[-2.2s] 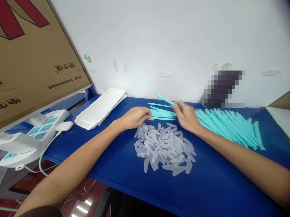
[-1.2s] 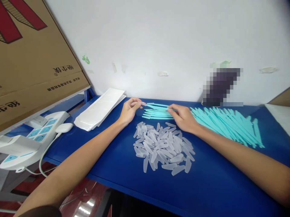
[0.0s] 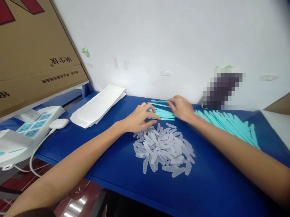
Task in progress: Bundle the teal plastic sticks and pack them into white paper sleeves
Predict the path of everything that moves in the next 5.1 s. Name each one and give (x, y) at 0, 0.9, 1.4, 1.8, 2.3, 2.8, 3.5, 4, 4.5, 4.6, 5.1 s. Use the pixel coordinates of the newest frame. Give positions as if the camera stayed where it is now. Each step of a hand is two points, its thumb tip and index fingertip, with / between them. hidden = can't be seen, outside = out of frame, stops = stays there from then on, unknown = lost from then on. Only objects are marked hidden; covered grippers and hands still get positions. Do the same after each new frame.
clear plastic cap: hidden hidden (141, 102) (142, 104) (143, 106) (147, 106) hidden hidden hidden hidden hidden
clear plastic cap: hidden hidden hidden hidden hidden hidden hidden (147, 113) (138, 106) (140, 104) (144, 105)
left hand: (156, 121)/(159, 120) (153, 110)/(152, 113) (140, 101)/(140, 102) (140, 100)/(143, 99) (142, 102)/(144, 103) (149, 105)/(151, 101) (151, 125)/(152, 124) (148, 113)/(147, 114) (137, 103)/(141, 101) (137, 104)/(142, 102) (144, 107)/(145, 106)
right hand: (168, 101)/(166, 104) (166, 120)/(167, 121) (169, 114)/(170, 116) (172, 111)/(172, 113) (173, 111)/(172, 111) (172, 112)/(171, 113) (170, 109)/(168, 110) (167, 117)/(169, 120) (168, 111)/(169, 113) (169, 112)/(169, 113) (174, 108)/(173, 108)

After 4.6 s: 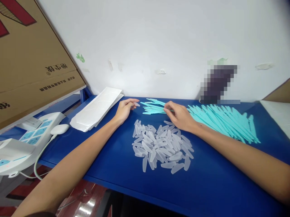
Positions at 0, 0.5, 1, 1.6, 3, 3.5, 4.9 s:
left hand: (134, 105)/(139, 102) (141, 107)/(143, 106) (142, 108)/(143, 107) (143, 104)/(144, 100) (141, 107)/(142, 104) (141, 104)/(144, 102) (153, 125)/(152, 126)
right hand: (165, 110)/(165, 111) (171, 105)/(169, 106) (170, 106)/(168, 107) (168, 105)/(168, 106) (165, 104)/(164, 103) (164, 100)/(163, 102) (166, 111)/(168, 112)

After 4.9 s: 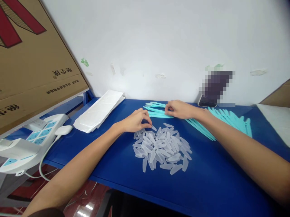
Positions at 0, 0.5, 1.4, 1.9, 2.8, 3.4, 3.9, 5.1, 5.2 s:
teal plastic stick: hidden (157, 96) (155, 109) (156, 110) hidden hidden hidden hidden hidden
clear plastic cap: (153, 128) (132, 104) (141, 109) (143, 110) hidden hidden hidden hidden hidden
left hand: (153, 127)/(152, 128) (134, 100)/(134, 94) (142, 109)/(141, 109) (144, 112)/(144, 111) (144, 115)/(146, 115) (148, 128)/(149, 127) (142, 110)/(143, 109) (146, 111)/(147, 107) (148, 115)/(149, 113)
right hand: (165, 114)/(168, 115) (167, 105)/(167, 107) (169, 107)/(168, 108) (168, 109)/(165, 110) (167, 111)/(166, 112) (166, 109)/(168, 112) (166, 109)/(167, 110) stops

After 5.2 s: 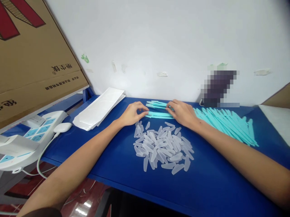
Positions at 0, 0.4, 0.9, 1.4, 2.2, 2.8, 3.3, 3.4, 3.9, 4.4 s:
teal plastic stick: hidden hidden (163, 104) (161, 106) (159, 108) hidden hidden hidden hidden hidden
left hand: (149, 114)/(150, 112) (152, 126)/(151, 124) (152, 122)/(154, 126) (146, 115)/(145, 115) (144, 110)/(142, 110) (147, 110)/(148, 107) (156, 124)/(164, 126) (155, 125)/(163, 127) (157, 128)/(161, 129) (155, 125)/(157, 127)
right hand: (168, 108)/(167, 108) (166, 114)/(167, 115) (169, 109)/(170, 111) (169, 106)/(170, 108) (168, 105)/(168, 108) (166, 108)/(165, 109) (165, 114)/(166, 114) (166, 114)/(167, 115) (167, 115)/(169, 115) (169, 114)/(171, 117)

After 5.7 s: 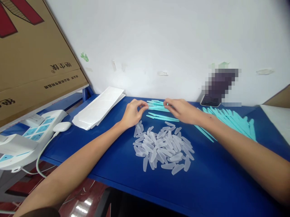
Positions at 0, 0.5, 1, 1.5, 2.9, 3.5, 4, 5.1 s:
teal plastic stick: (163, 119) (163, 119) (163, 119) (163, 119) (159, 117) (160, 107) (167, 99) (160, 108)
clear plastic cap: hidden hidden hidden hidden hidden (142, 119) (146, 117) (135, 122)
left hand: (148, 106)/(147, 108) (154, 125)/(154, 124) (154, 124)/(151, 125) (152, 120)/(152, 120) (144, 121)/(134, 121) (142, 117)/(146, 116) (145, 117)/(145, 118) (143, 112)/(144, 110)
right hand: (167, 105)/(166, 108) (166, 113)/(167, 114) (167, 116)/(171, 118) (173, 113)/(175, 115) (166, 119)/(169, 120) (169, 113)/(173, 113) (174, 102)/(175, 104) (169, 110)/(170, 112)

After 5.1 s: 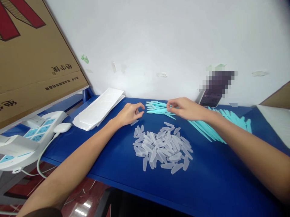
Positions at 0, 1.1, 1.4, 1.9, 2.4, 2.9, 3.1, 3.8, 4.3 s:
bundle of teal plastic sticks: (159, 108) (159, 108) (159, 108) (159, 108) (159, 108) (152, 109) (151, 109) (149, 110) (148, 95)
left hand: (143, 113)/(144, 111) (154, 121)/(149, 113) (148, 111)/(150, 108) (138, 109)/(142, 108) (138, 109)/(137, 111) (115, 104)/(106, 95) (122, 102)/(117, 92) (146, 113)/(143, 107) (148, 76)/(155, 81)
right hand: (168, 111)/(169, 113) (161, 114)/(161, 116) (163, 112)/(163, 115) (161, 117)/(162, 109) (162, 117)/(161, 102) (157, 115)/(160, 111) (156, 115)/(159, 113) (157, 115)/(156, 110) (147, 103)/(149, 102)

